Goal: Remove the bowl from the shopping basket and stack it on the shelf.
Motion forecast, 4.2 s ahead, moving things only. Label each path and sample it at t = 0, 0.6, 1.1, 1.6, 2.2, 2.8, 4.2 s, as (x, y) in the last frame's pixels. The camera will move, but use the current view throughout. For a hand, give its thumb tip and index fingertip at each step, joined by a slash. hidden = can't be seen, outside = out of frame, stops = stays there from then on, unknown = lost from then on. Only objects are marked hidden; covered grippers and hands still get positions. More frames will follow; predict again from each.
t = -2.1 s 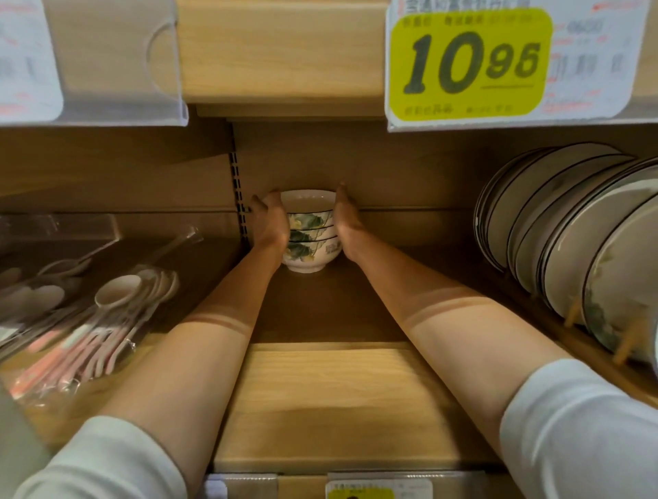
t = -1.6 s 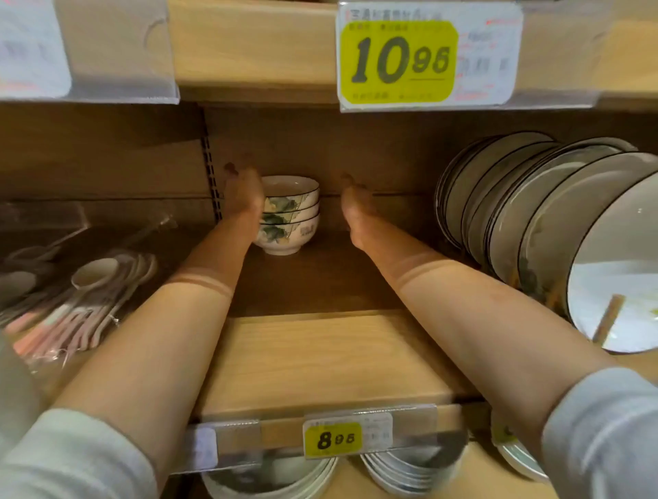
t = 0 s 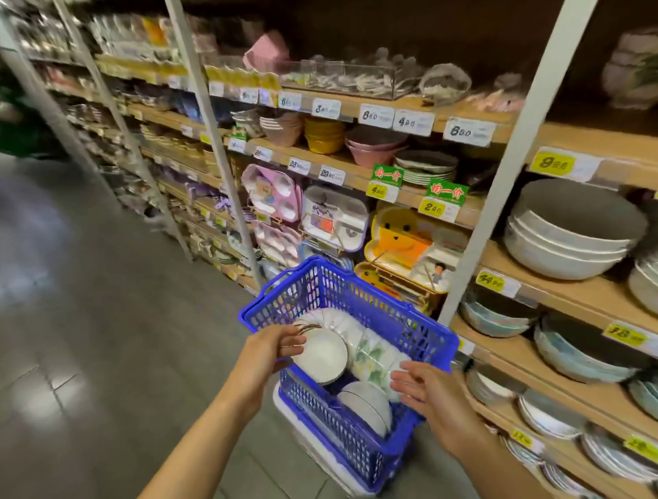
white floral bowl with dark rim: (362, 412) (362, 412) (363, 398) (363, 394) (364, 389) (363, 385) (463, 199)
left hand: (289, 331)/(302, 333) (343, 342)/(348, 349) (350, 396)/(350, 392) (349, 400)/(357, 373) (352, 375)/(370, 363) (351, 364)/(375, 355) (436, 156)/(461, 144)
right hand: (409, 368)/(398, 368) (370, 386)/(367, 384) (374, 403)/(370, 409) (363, 395)/(369, 399) (377, 372)/(372, 359) (370, 366)/(373, 350) (534, 187)/(525, 167)

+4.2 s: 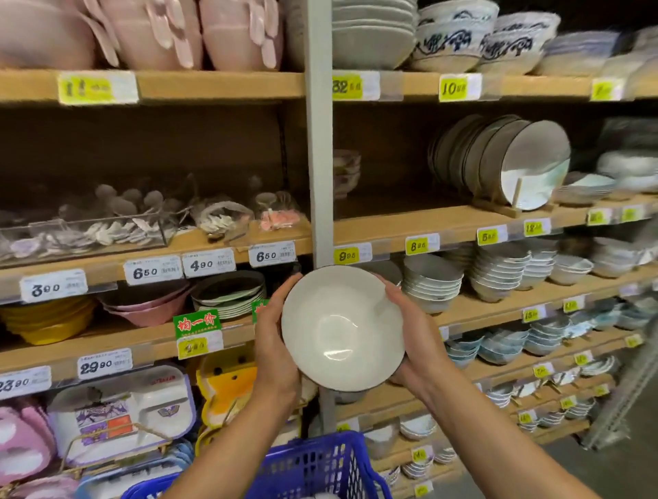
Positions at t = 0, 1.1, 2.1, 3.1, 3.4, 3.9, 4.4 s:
white floral bowl with dark rim: (342, 328) (456, 193) (391, 191) (392, 191) (388, 187) (364, 169) (354, 187)
left hand: (286, 297)/(302, 275) (422, 167)/(445, 162) (368, 184)/(369, 183) (372, 167)/(376, 166) (374, 165)/(376, 167) (337, 137)/(344, 143) (326, 163)/(339, 164)
right hand: (382, 289)/(365, 276) (478, 165)/(464, 169) (423, 170)/(413, 171) (412, 172)/(401, 174) (403, 167)/(401, 171) (392, 139)/(379, 149) (377, 158)/(367, 164)

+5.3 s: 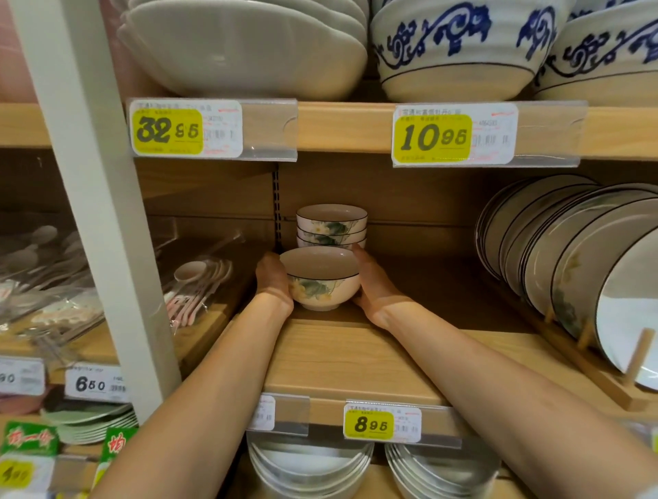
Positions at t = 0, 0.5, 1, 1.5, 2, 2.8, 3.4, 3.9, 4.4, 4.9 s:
left hand: (276, 257)/(278, 262) (267, 252)/(282, 250) outside unknown

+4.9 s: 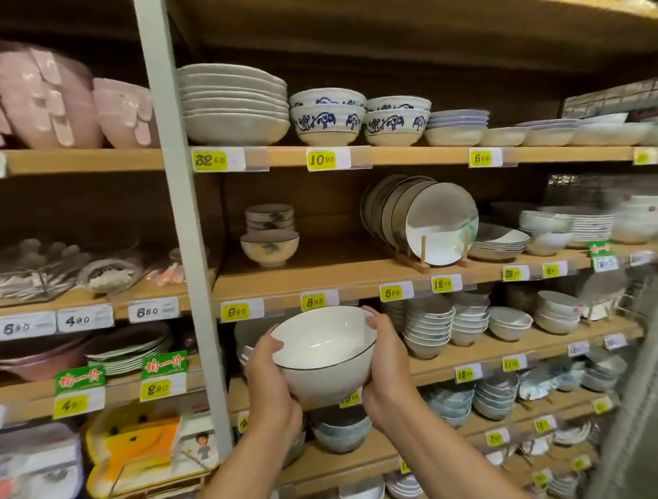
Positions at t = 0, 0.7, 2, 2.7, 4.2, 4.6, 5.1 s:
white floral bowl with dark rim: (323, 352) (327, 278) (306, 227) (292, 224) (274, 227) stops
left hand: (280, 341)/(291, 326) (290, 265)/(301, 260) (285, 210)/(283, 216) (254, 204)/(277, 209) (238, 220)/(238, 220) (236, 227)/(238, 226) (237, 224)/(234, 224)
right hand: (365, 318)/(349, 307) (359, 243)/(349, 254) (318, 216)/(311, 215) (316, 205)/(306, 200) (293, 203)/(282, 216) (292, 213)/(282, 222) (291, 217)/(280, 222)

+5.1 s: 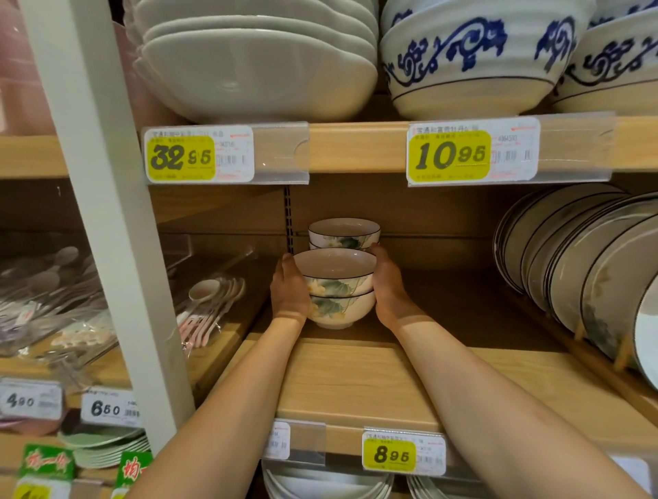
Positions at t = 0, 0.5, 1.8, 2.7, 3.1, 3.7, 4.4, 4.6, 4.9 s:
left hand: (283, 256)/(285, 252) (280, 269)/(283, 263) outside outside outside outside outside outside outside
right hand: (370, 249)/(352, 255) (381, 241)/(357, 249) outside outside outside outside outside outside outside

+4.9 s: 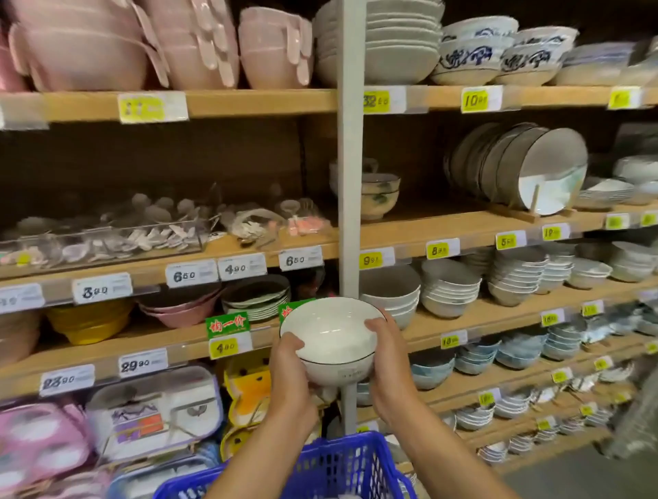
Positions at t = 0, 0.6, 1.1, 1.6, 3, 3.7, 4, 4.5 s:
white floral bowl with dark rim: (333, 341) (509, 284) (512, 234) (446, 197) (434, 182) (436, 177) (430, 153) (374, 157)
left hand: (302, 342)/(307, 327) (487, 274)/(487, 269) (499, 218)/(485, 217) (417, 180)/(424, 180) (418, 167)/(433, 162) (454, 157)/(423, 165) (463, 130)/(434, 151) (365, 139)/(356, 145)
right hand: (365, 326)/(361, 305) (556, 270)/(537, 250) (549, 217)/(538, 211) (474, 176)/(455, 177) (461, 152)/(453, 154) (469, 147)/(448, 155) (448, 136)/(439, 136) (394, 132)/(380, 136)

